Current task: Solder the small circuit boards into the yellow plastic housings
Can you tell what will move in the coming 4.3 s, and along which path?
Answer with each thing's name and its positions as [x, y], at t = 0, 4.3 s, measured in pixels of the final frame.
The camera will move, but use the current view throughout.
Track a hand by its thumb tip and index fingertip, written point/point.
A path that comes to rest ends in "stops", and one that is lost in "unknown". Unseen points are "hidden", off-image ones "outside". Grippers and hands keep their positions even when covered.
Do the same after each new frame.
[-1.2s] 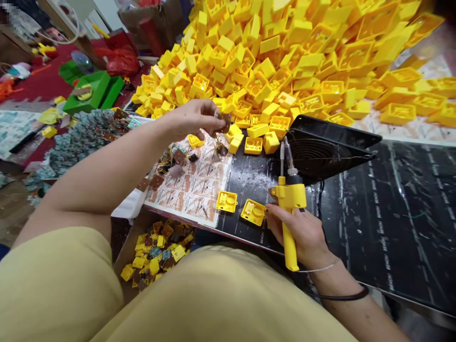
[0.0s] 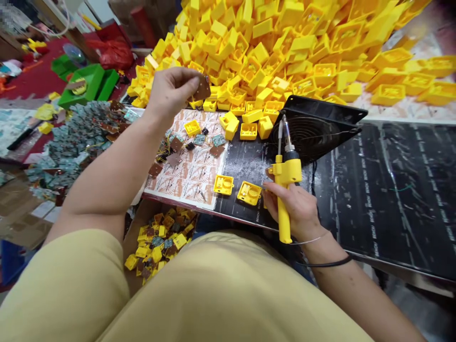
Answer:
yellow soldering gun: [286, 173] [279, 212]
small wired circuit board: [202, 88] [215, 198]
left hand: [212, 69]/[202, 76] [223, 185]/[226, 186]
right hand: [267, 191]/[265, 186] [284, 228]/[287, 215]

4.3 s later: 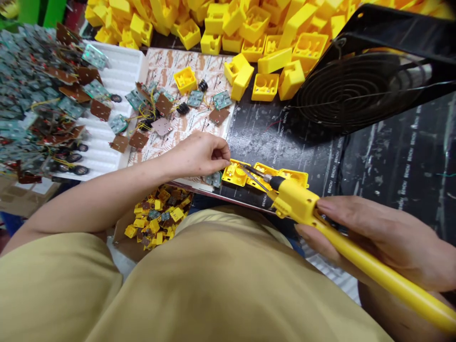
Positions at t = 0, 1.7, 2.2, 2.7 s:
yellow soldering gun: [298, 202] hidden hidden [337, 218]
left hand: [223, 162]/[226, 164] outside/[183, 17] [246, 162]/[247, 165] [254, 164]/[247, 165]

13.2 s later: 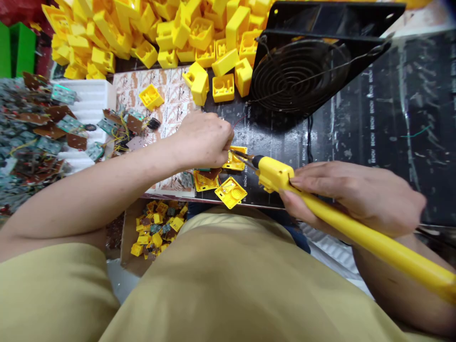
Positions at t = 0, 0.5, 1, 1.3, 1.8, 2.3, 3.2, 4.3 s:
yellow soldering gun: [276, 176] [349, 157] [271, 119] [241, 104] [217, 100] [227, 93] [246, 106] [256, 106]
yellow plastic housing: [223, 87] [225, 86] [236, 127] [231, 128] [223, 133] [223, 144] stops
small wired circuit board: hidden [212, 141] [212, 141] [214, 142] [181, 128] [217, 138] [215, 155] [219, 152]
left hand: [220, 150]/[219, 152] [222, 114]/[223, 116] [206, 113]/[217, 114] [208, 145]/[202, 144] [184, 128]/[176, 137] [197, 149]/[204, 148] [200, 160]/[204, 157] [202, 152]/[213, 149]
right hand: [286, 190]/[293, 193] [341, 203]/[374, 149] unknown

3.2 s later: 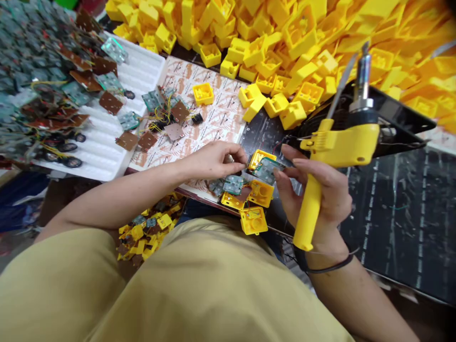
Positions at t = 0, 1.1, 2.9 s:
yellow soldering gun: [342, 145] [344, 147] [344, 205]
left hand: [241, 169]/[245, 168] [246, 162]/[253, 162] [248, 166]/[249, 168]
right hand: [273, 178]/[294, 162] [274, 176]/[298, 161] [352, 217]/[386, 193]

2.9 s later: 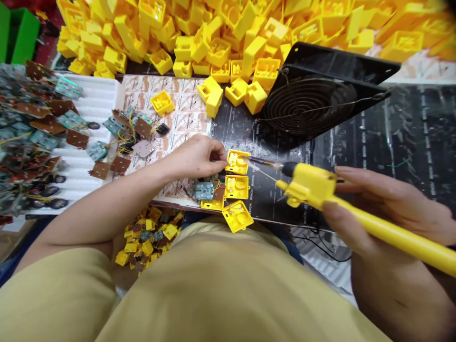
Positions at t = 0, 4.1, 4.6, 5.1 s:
yellow soldering gun: [311, 186] hidden [338, 185] [301, 168]
yellow plastic housing: [162, 103] [164, 104] [213, 130] [208, 180]
yellow plastic housing: [208, 89] [208, 89] [209, 120] [210, 158]
yellow plastic housing: [214, 102] [214, 102] [222, 107] [234, 177]
left hand: [220, 165]/[223, 166] [178, 126]/[182, 108] [231, 123]/[225, 99] [209, 189]/[205, 167]

